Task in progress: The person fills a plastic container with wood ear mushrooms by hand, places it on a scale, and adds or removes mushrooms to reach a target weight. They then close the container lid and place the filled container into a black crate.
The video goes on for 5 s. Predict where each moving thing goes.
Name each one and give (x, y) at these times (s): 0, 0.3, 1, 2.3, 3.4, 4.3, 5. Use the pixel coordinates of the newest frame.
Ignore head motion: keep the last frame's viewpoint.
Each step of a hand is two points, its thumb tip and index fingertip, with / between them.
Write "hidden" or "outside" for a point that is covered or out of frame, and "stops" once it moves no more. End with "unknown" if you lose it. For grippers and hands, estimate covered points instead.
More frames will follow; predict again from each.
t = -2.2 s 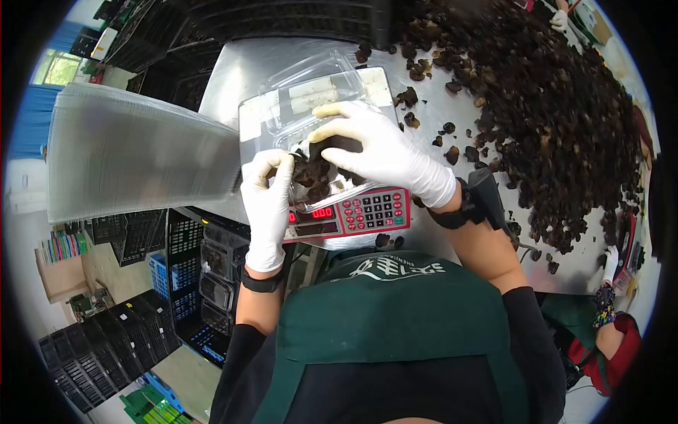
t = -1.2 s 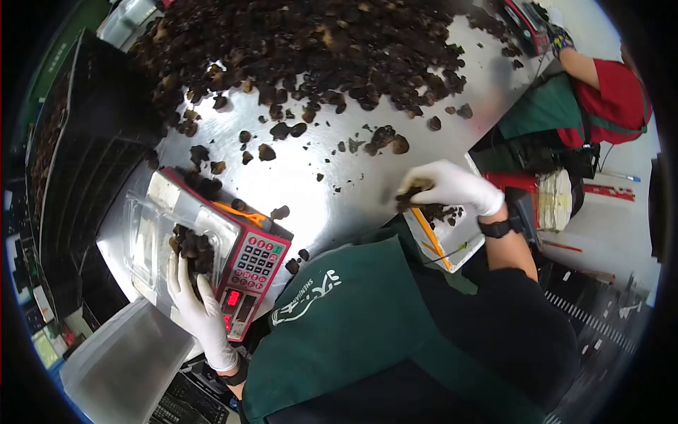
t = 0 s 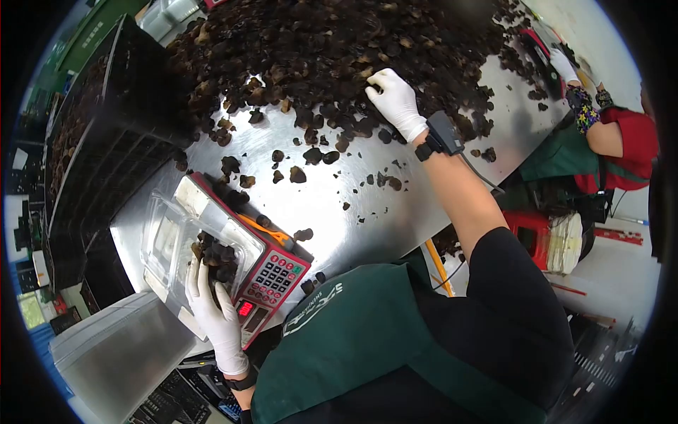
handful of wood ear mushrooms: hidden hidden hidden hidden (312, 85) (277, 110) (196, 276)
left hand: (215, 283)/(201, 263) (214, 283)/(201, 262) (212, 290)/(197, 266) (212, 294)/(197, 275) (213, 293)/(200, 274) (214, 292)/(195, 274) (204, 302)/(173, 292)
right hand: (368, 88)/(369, 84) (334, 105)/(331, 73) (335, 86)/(332, 84) (329, 125)/(324, 102) (298, 83)/(293, 59) (259, 94)/(245, 107) (185, 291)/(177, 290)

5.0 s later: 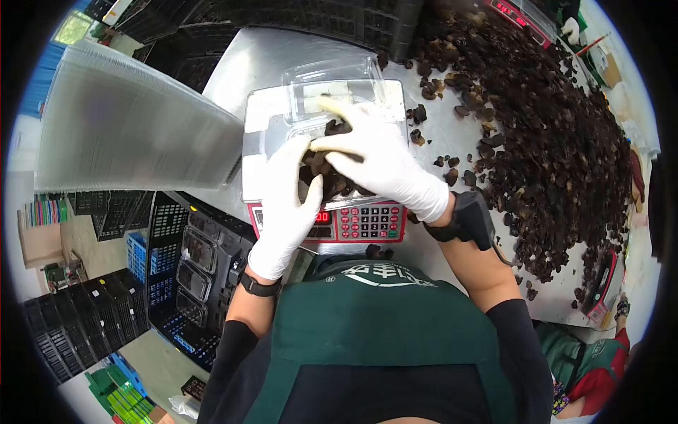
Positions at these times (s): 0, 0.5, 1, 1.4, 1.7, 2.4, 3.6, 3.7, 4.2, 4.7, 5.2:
handful of wood ear mushrooms: (335, 154) (337, 153) (359, 151) (359, 151) (359, 151) (359, 151) hidden hidden hidden hidden hidden
light brown wood ear mushroom piece: hidden hidden (486, 178) (504, 313) hidden hidden hidden hidden hidden hidden hidden
small dark wood ear mushroom piece: hidden (330, 81) (330, 81) (344, 86) (342, 86) hidden hidden hidden hidden hidden hidden
small handful of wood ear mushrooms: hidden hidden hidden hidden hidden hidden (317, 156) (317, 150) (340, 126) (442, 132) (352, 186)
left hand: (315, 179)/(305, 141) (317, 171)/(314, 151) (283, 149)/(279, 131) (332, 94)/(349, 78) (324, 85)/(343, 82) (314, 176)/(326, 134) (245, 179)/(233, 148) (236, 175)/(222, 144) (143, 191)/(144, 110) (255, 213)/(250, 187) (341, 199)/(344, 163)
right hand: (332, 156)/(320, 145) (331, 157)/(320, 146) (493, 174)/(487, 169) (510, 311)/(508, 311) (512, 289)/(515, 283) (495, 129)/(495, 125) (315, 168)/(303, 151) (317, 158)/(306, 138) (341, 124)/(329, 118) (478, 112)/(435, 109) (362, 192)/(355, 161)

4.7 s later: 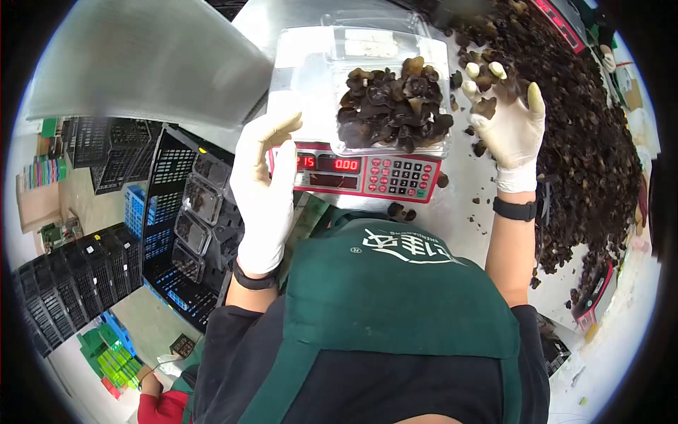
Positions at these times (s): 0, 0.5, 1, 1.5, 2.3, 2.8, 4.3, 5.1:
small handful of wood ear mushrooms: (498, 93) (399, 131) (411, 102) (492, 110) (492, 160) (486, 119) (480, 106) (456, 86)
left hand: (292, 142)/(290, 112) (386, 142)/(397, 104) (400, 122)/(402, 76) (308, 31)/outside (416, 103)/(424, 87) (391, 79)/(405, 73) (362, 47)/(365, 31) (361, 106)/(372, 83)
right hand: (534, 83)/(495, 70) (407, 140)/(404, 106) (424, 80)/(408, 90) (503, 93)/(475, 76) (486, 141)/(475, 138) (470, 105)/(464, 101) (464, 89)/(462, 77) (445, 78)/(438, 64)

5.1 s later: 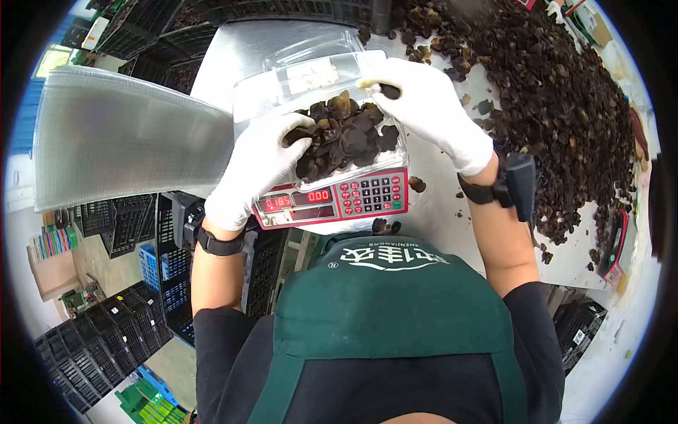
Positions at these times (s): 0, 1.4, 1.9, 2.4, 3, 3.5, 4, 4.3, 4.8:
clear plastic clamshell container: (333, 110) (335, 107) (342, 128) (341, 118) (348, 114) (349, 114) (355, 114) (346, 105) (343, 102)
small handful of wood ear mushrooms: (390, 95) (481, 208) (434, 164) (426, 156) (375, 146) (375, 147) (374, 151) (352, 146) hidden
left hand: (305, 145)/(311, 119) (273, 72)/(254, 49) (291, 176)/(294, 152) (298, 169)/(288, 133) (310, 159)/(304, 123) (326, 134)/(321, 100) (331, 130)/(331, 93) (313, 123)/(315, 93) (294, 110)/(298, 105)
right hand: (376, 91)/(366, 80) (463, 197)/(468, 199) (414, 142)/(416, 149) (403, 131)/(395, 128) (358, 118)/(335, 119) (362, 113)/(338, 116) (353, 120)/(336, 128) (338, 121)/(324, 126) (330, 113)/(315, 117)

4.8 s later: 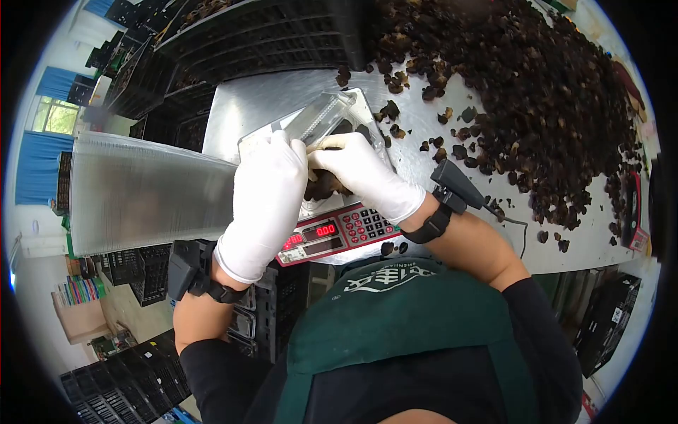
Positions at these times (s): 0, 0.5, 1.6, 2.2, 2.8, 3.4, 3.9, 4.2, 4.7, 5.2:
clear plastic clamshell container: (323, 146) (315, 151) (331, 151) (351, 70) (307, 148) (307, 148) (307, 148) (307, 148) (305, 149) (312, 146)
clear plastic clamshell container: hidden (284, 117) (346, 130) (442, 120) (441, 133) (455, 119) stops
small handful of wood ear mushrooms: hidden hidden hidden (487, 149) (459, 116) (315, 141) (306, 130) (338, 142) (385, 140) (395, 179)
left hand: (283, 162)/(284, 157) (274, 154)/(268, 140) (284, 127)/(288, 129) (308, 69)/(313, 75) (221, 157)/(197, 145) (234, 223)/(215, 202) (264, 177)/(252, 151) (296, 150)/(290, 128) (273, 128)/(270, 124) (245, 149)/(255, 122)
right hand: (312, 158)/(302, 164) (336, 182)/(333, 182) (359, 108)/(378, 113) (478, 113)/(483, 115) (453, 89)/(439, 95) (287, 130)/(291, 125) (286, 118)/(286, 115) (303, 121)/(299, 124) (364, 117)/(358, 124) (375, 155)/(364, 154)

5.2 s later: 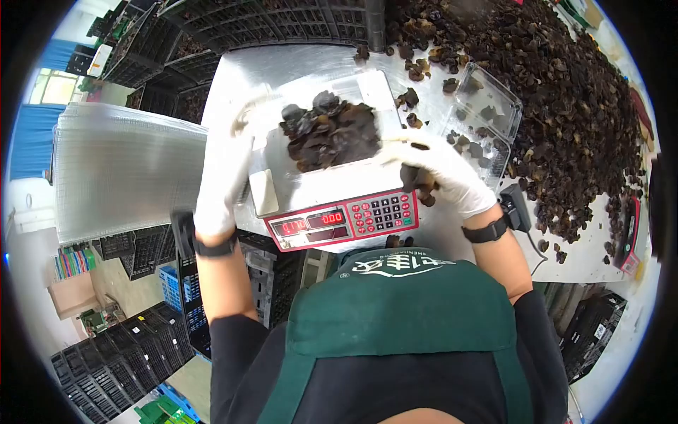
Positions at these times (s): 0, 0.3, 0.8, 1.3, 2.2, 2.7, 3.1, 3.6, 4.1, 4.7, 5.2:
clear plastic clamshell container: (326, 127) (344, 120) (375, 125) (297, 199) (257, 295) hidden hidden hidden hidden hidden hidden
clear plastic clamshell container: (482, 122) (482, 122) (482, 122) (482, 122) (482, 122) (484, 116) (339, 99) (360, 134) stops
small handful of wood ear mushrooms: (417, 175) (428, 155) (452, 170) (372, 227) (523, 184) (494, 183) (398, 161) (373, 160) (345, 160) stops
left hand: (255, 127)/(269, 96) (303, 168)/(296, 142) (323, 199)/(316, 166) (274, 292)/(248, 271) (247, 283)/(244, 276) (272, 224)/(269, 200) (361, 209)/(365, 180) (341, 198)/(348, 180) (337, 191)/(347, 173) (337, 197)/(346, 178) (343, 201)/(354, 181)
right hand: (400, 148)/(386, 143) (406, 132)/(399, 129) (427, 160)/(427, 153) (330, 226)/(324, 217) (517, 166)/(518, 153) (491, 169)/(489, 158) (400, 145)/(400, 127) (320, 171)/(327, 138) (544, 232)/(568, 236) (549, 187)/(561, 178) (570, 163)/(564, 159)

